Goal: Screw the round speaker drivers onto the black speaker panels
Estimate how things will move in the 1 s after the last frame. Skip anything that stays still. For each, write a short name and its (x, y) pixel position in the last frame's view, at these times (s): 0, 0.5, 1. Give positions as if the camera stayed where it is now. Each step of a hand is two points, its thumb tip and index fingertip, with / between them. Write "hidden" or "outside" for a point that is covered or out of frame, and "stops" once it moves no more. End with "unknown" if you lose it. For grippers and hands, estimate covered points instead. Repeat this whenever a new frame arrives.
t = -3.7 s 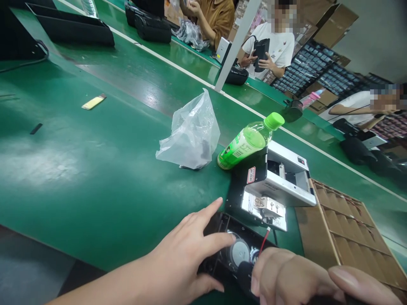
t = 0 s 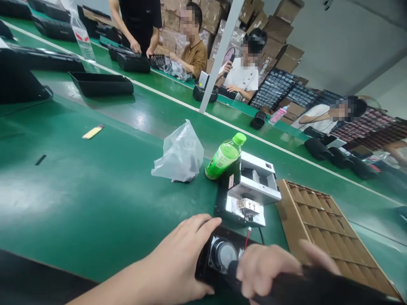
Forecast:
black speaker panel with two drivers: (228, 258) (240, 265) (243, 267)
left hand: (205, 297)/(220, 222) (211, 293)/(219, 227) (211, 267)/(208, 270)

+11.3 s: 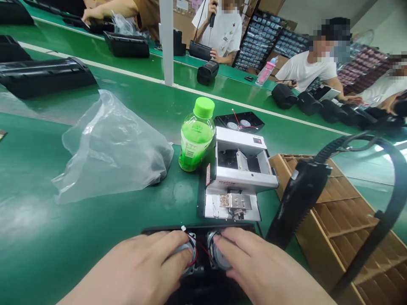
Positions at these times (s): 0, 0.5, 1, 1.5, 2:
left hand: (178, 259)/(191, 259) (163, 265)/(188, 256) (160, 265)/(189, 255) (165, 263)/(188, 254) (169, 257)/(191, 255)
right hand: (233, 270)/(210, 248) (228, 273)/(216, 246) (225, 277)/(213, 250) (225, 276)/(215, 251) (224, 277)/(217, 251)

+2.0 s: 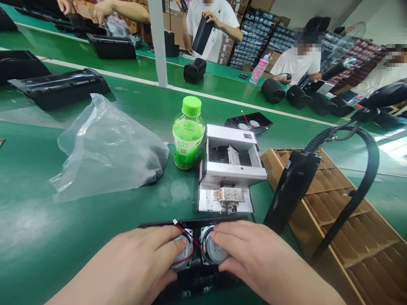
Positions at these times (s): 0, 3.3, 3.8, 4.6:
black electric screwdriver: (292, 191) (356, 132) (354, 135) outside
black speaker panel: (197, 261) (182, 255) stops
round silver speaker driver: (215, 244) (208, 259) stops
left hand: (164, 250)/(186, 248) (191, 261)/(198, 245) (190, 267)/(199, 246) (224, 207)/(231, 218)

